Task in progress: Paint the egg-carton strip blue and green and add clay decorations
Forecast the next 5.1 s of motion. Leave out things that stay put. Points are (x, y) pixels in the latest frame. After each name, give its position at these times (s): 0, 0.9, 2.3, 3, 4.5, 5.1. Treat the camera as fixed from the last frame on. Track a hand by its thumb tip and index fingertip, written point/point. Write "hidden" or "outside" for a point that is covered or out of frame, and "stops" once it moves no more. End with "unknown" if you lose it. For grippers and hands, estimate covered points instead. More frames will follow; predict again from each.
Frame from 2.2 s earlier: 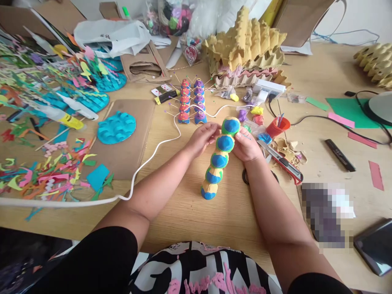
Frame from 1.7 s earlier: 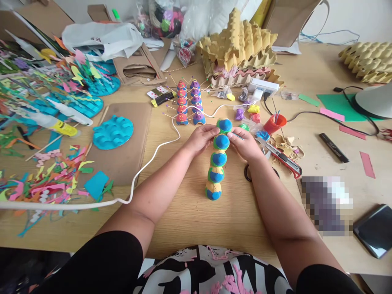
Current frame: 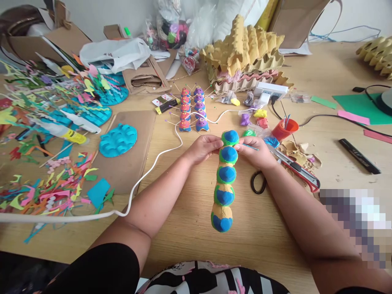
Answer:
blue and green egg-carton strip: (226, 176) (231, 176) (224, 173) (235, 174) (239, 177) (240, 177)
left hand: (226, 142)/(224, 146) (224, 138)/(222, 146) (230, 142)/(224, 147) (228, 147)/(227, 126) (233, 148)/(231, 135) (232, 150)/(232, 135)
right hand: (231, 148)/(234, 150) (235, 145)/(235, 148) (233, 146)/(233, 147) (236, 142)/(234, 146) (235, 142)/(236, 147) (239, 138)/(238, 143)

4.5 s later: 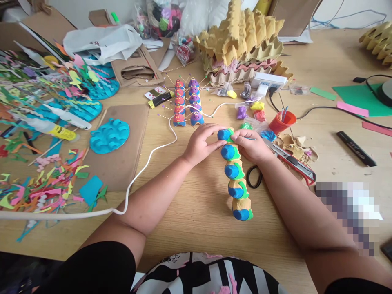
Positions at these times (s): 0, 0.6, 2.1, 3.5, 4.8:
left hand: (228, 143)/(227, 129) (228, 144)/(227, 129) (230, 146)/(232, 132) (224, 139)/(223, 125) (221, 134)/(222, 121)
right hand: (230, 136)/(231, 141) (234, 132)/(234, 137) (231, 131)/(236, 136) (230, 132)/(230, 137) (232, 132)/(232, 133)

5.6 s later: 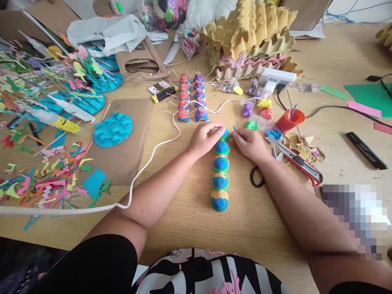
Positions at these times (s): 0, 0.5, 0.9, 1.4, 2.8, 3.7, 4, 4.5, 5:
thin blue sculpting tool: (236, 130) (238, 125) (240, 123) (240, 123) (250, 119) (247, 128) (247, 127) (245, 133) (245, 133)
left hand: (223, 128)/(225, 127) (220, 122)/(223, 121) (227, 133)/(227, 125) (226, 137)/(229, 127) (225, 131)/(223, 116) stops
right hand: (232, 133)/(231, 141) (223, 139)/(225, 127) (227, 135)/(227, 130) (227, 134)/(227, 129) (238, 125)/(237, 113) (239, 126)/(233, 132) (239, 127)/(232, 132) (250, 116)/(246, 130) (245, 114)/(246, 129)

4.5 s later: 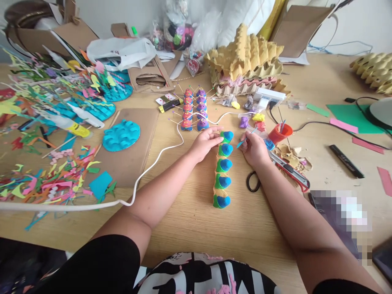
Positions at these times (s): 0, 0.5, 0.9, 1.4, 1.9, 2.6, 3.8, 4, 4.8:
blue and green egg-carton strip: (224, 167) (223, 166) (221, 168) (220, 174) (222, 175) (219, 172) stops
thin blue sculpting tool: (241, 143) (241, 143) (253, 145) (236, 149) (239, 147) (241, 146) (240, 148) stops
left hand: (224, 139)/(223, 129) (225, 139)/(223, 129) (223, 139)/(219, 130) (223, 142)/(222, 138) (225, 141)/(223, 143) (224, 140)/(222, 142) stops
right hand: (245, 128)/(243, 140) (242, 126)/(243, 139) (261, 132)/(252, 143) (245, 142)/(239, 148) (242, 142)/(239, 148) (243, 142)/(239, 147) (232, 145)/(236, 147) (228, 146)/(232, 149) (227, 147)/(231, 149)

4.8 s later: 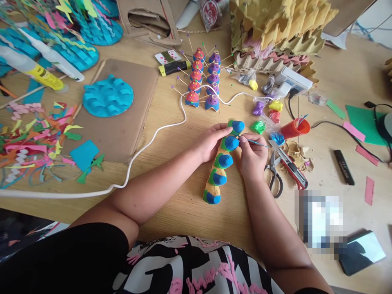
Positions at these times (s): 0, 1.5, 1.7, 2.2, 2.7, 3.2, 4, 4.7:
left hand: (236, 125)/(232, 127) (236, 124)/(231, 127) (236, 124)/(231, 127) (236, 125)/(231, 128) (236, 125)/(230, 128) (236, 125)/(230, 128) (232, 118)/(231, 128) (232, 118)/(231, 130)

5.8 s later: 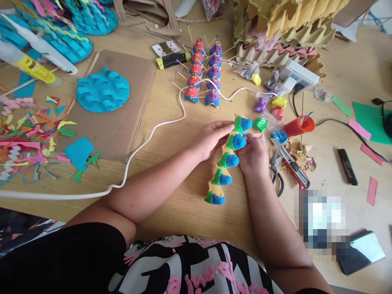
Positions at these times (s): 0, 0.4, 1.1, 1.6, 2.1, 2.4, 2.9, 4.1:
blue and green egg-carton strip: (228, 160) (227, 162) (227, 158) (224, 156) (227, 156) (229, 158) (237, 159) (230, 158)
left hand: (240, 123)/(237, 124) (240, 124)/(236, 124) (235, 121)/(232, 125) (226, 122)/(230, 117) (230, 128)/(235, 115) (232, 131)/(236, 116) (238, 129)/(241, 121) (226, 135)/(231, 118)
right hand: (249, 131)/(252, 139) (250, 132)/(252, 138) (252, 132)/(255, 139) (264, 132)/(256, 135) (246, 134)/(252, 136) (247, 135)/(255, 136) (252, 134)/(259, 134) (245, 139)/(246, 138)

